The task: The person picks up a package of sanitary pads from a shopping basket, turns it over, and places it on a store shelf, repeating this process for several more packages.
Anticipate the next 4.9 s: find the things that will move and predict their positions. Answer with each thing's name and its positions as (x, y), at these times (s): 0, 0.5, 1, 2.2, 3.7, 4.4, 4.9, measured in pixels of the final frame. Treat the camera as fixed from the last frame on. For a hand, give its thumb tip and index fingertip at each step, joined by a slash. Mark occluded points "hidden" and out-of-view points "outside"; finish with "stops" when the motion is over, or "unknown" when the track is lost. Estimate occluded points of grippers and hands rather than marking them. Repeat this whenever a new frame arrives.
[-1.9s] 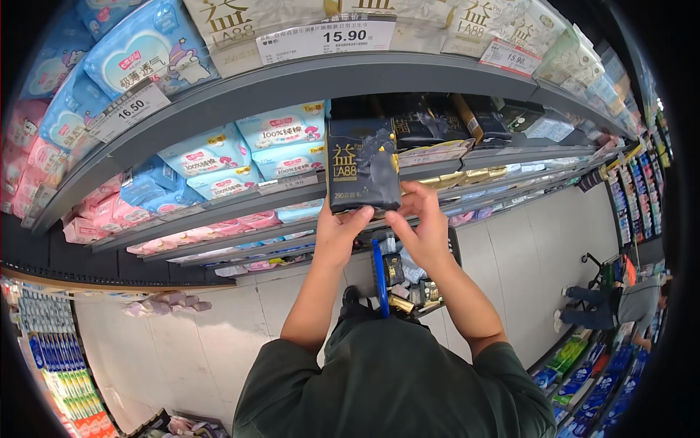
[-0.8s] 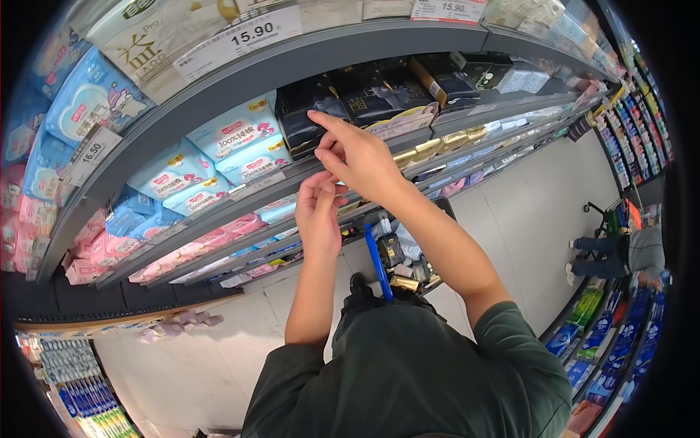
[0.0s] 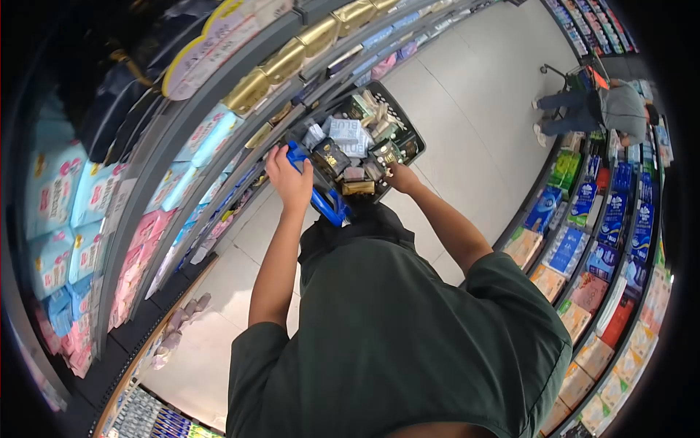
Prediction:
navy and gold sanitary pad pack: (358, 187) (354, 184) (351, 176) (351, 135) outside outside outside
left hand: (305, 162)/(287, 148) (320, 163)/(319, 153) (319, 162)/(319, 156) (329, 133)/(325, 126) (291, 48)/(257, 15) unknown
right hand: (384, 181)/(388, 167) (360, 191)/(365, 176) (364, 185)/(364, 176) (375, 164)/(377, 114) outside outside outside

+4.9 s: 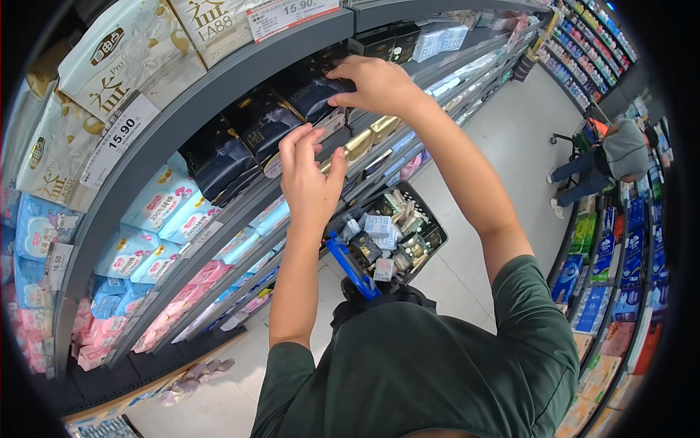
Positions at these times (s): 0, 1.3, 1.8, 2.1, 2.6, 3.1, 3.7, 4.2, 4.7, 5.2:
navy and gold sanitary pad pack: (364, 250) (364, 250) (363, 246) (363, 247) (373, 244) (379, 224) (394, 209) (364, 193) (217, 156) (221, 147)
left hand: (340, 154)/(323, 133) (354, 252)/(352, 240) (358, 250)/(358, 244) unknown
right hand: (335, 101)/(333, 73) (392, 239)/(395, 230) (367, 267)/(377, 247) (367, 264)/(378, 244) (381, 251)/(385, 246) (397, 254)/(406, 218) (425, 233)/(417, 204) (440, 230)/(431, 202) (442, 238)/(435, 216) (446, 240)/(438, 222)

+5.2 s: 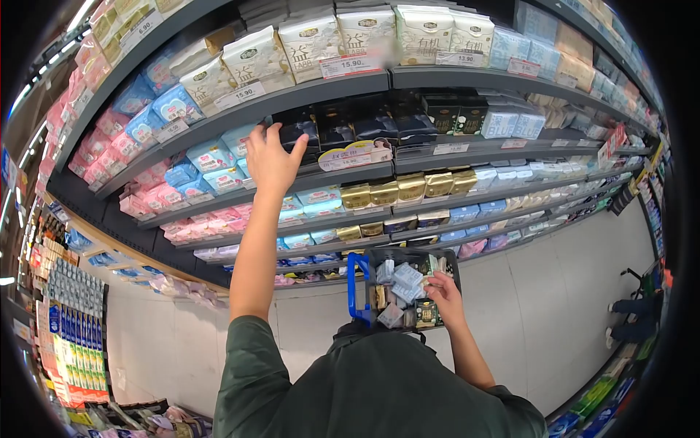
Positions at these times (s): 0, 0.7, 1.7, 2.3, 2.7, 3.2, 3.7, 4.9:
dark green floral pad pack: (427, 314) (427, 314) (427, 314) (427, 314) (427, 314) (427, 314) (434, 308) (411, 252)
shopping basket with blue handle: (410, 290) (410, 290) (410, 290) (410, 290) (411, 292) (413, 290) (420, 286) (430, 287)
left hand: (303, 139)/(282, 127) (310, 137)/(303, 121) (372, 157)/(372, 131) (384, 243)/(387, 223) (357, 279)/(343, 268) (355, 280)/(351, 276) (361, 284)/(359, 278) (399, 258)/(400, 246)
right hand: (431, 293)/(435, 275) (430, 301)/(432, 286) (434, 307)/(437, 295) (445, 312)/(449, 302) (440, 328)/(446, 324) (432, 319)/(441, 312) (431, 304)/(439, 294) (425, 257)/(438, 244)

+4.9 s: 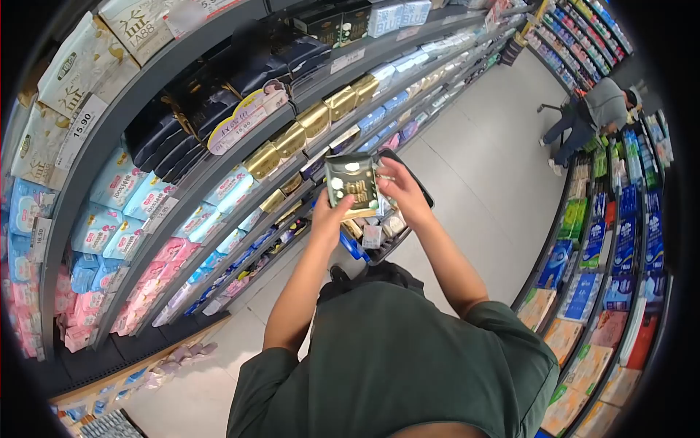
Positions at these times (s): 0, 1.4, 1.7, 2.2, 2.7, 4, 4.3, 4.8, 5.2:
dark green floral pad pack: (352, 184) (359, 17) (341, 33) (337, 39) stops
dark green floral pad pack: (414, 200) (414, 200) (414, 200) (414, 200) (416, 194) (387, 145) (389, 109) (390, 73) (368, 22)
left hand: (353, 198)/(344, 186) (335, 214)/(312, 212) (334, 217)/(312, 218) (334, 218)/(315, 219) (327, 223)/(311, 223) (328, 226)/(315, 227) (329, 223)/(315, 225) stops
right hand: (381, 184)/(383, 162) (371, 29)/(370, 0) (355, 35)/(352, 9) (356, 45)/(353, 17) (408, 179)/(407, 166) (410, 128)/(402, 133) (416, 89)/(406, 91) (425, 67)/(418, 51) (398, 17)/outside

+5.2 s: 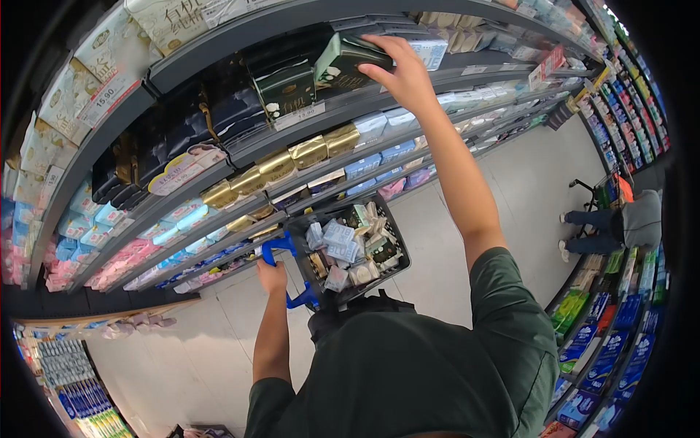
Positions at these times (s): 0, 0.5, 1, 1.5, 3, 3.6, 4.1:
dark green floral pad pack: (352, 62) (341, 71) (337, 74) stops
dark green floral pad pack: (384, 253) (384, 253) (384, 253) (384, 253) (375, 250) (356, 232) (358, 242)
right hand: (362, 67)/(368, 39) (347, 77)/(339, 51) (343, 86)/(343, 56) (365, 126)/(378, 92) (378, 251)/(387, 243) (358, 220)/(370, 219) (355, 227)/(366, 219)

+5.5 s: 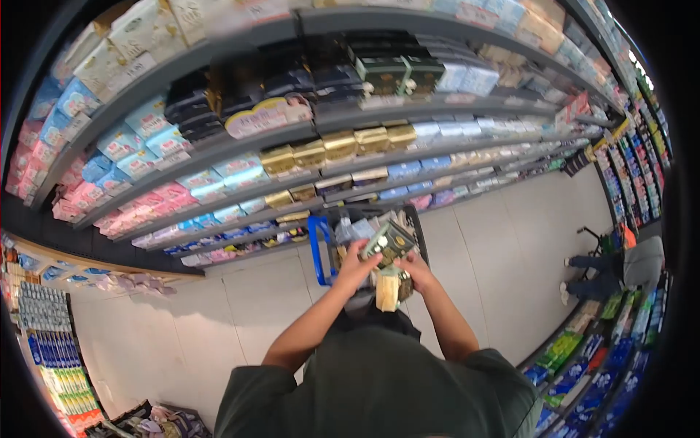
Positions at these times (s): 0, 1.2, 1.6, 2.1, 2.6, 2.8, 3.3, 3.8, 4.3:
dark green floral pad pack: (392, 288) (449, 235) (425, 209) (402, 217) (399, 200) (401, 187) (395, 191) (387, 189) (378, 179)
dark green floral pad pack: (389, 242) (463, 199) (454, 183) (445, 191) (427, 198) (432, 188) (429, 193) (423, 183) (419, 171)
left hand: (379, 256)/(368, 244) (441, 267)/(431, 248) (412, 224)/(402, 213) (393, 227)/(386, 206) (390, 194)/(371, 179) (388, 195)/(373, 178) (380, 196)/(381, 189) (371, 193)/(361, 182) (358, 187)/(344, 177)
right hand: (395, 262)/(393, 251) (461, 211)/(455, 207) (453, 195)/(450, 191) (457, 199)/(445, 188) (438, 207)/(416, 201) (446, 196)/(421, 193) (442, 204)/(421, 198) (434, 185)/(428, 179) (427, 192)/(426, 162)

